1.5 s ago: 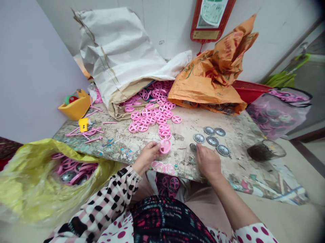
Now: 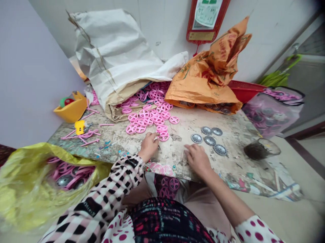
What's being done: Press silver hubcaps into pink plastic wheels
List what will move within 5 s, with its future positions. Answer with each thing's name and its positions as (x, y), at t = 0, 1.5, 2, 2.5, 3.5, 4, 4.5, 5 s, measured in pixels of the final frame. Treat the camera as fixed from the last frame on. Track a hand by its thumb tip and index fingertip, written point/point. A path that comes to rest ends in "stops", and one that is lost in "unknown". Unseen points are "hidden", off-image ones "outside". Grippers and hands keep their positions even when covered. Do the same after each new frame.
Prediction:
pink plastic wheel: (163, 136) (170, 158) (169, 181) hidden hidden hidden hidden hidden
silver hubcap: (197, 138) (171, 158) (169, 181) hidden hidden hidden hidden hidden
pink plastic wheel: hidden (160, 143) (160, 143) (161, 142) (176, 160) (174, 181) hidden hidden
silver hubcap: (220, 150) (220, 150) (220, 150) (220, 148) (176, 164) (175, 181) hidden hidden
pink plastic wheel: (162, 129) (162, 129) (162, 129) (162, 129) (162, 129) (162, 129) (165, 137) (166, 137)
left hand: (158, 140)/(160, 136) (171, 156)/(168, 154) (164, 155)/(164, 150) (160, 145)/(157, 138) (179, 160)/(175, 157) (169, 159)/(170, 156) (162, 143)/(164, 140) (163, 141)/(164, 141)
right hand: (186, 152)/(184, 147) (173, 156)/(174, 150) (171, 175)/(167, 171) (216, 151)/(219, 147) (180, 159)/(178, 154) (176, 174)/(171, 171) (206, 144)/(207, 140) (207, 144)/(209, 137)

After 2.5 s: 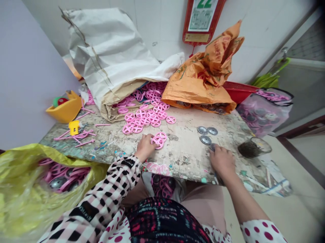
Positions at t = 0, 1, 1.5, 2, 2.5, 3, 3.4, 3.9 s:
pink plastic wheel: (157, 142) (173, 160) (170, 180) hidden hidden hidden hidden hidden
silver hubcap: (215, 147) (172, 163) (171, 181) hidden hidden hidden hidden hidden
pink plastic wheel: (162, 137) (162, 137) (162, 137) (162, 137) (163, 136) (171, 148) (172, 152) (170, 169)
silver hubcap: (205, 140) (205, 140) (205, 140) (205, 140) (205, 141) (186, 144) (172, 156) (170, 170)
left hand: (157, 145)/(154, 138) (175, 159)/(171, 157) (166, 159)/(166, 156) (159, 142)/(161, 140) (160, 141)/(161, 141) (166, 148)/(163, 148) (171, 152)/(169, 151) (169, 156)/(168, 150)
right hand: (211, 150)/(214, 146) (177, 158)/(174, 154) (172, 173)/(168, 171) (202, 143)/(203, 139) (203, 143)/(205, 136) (189, 142)/(191, 140) (174, 151)/(176, 146) (171, 165)/(170, 163)

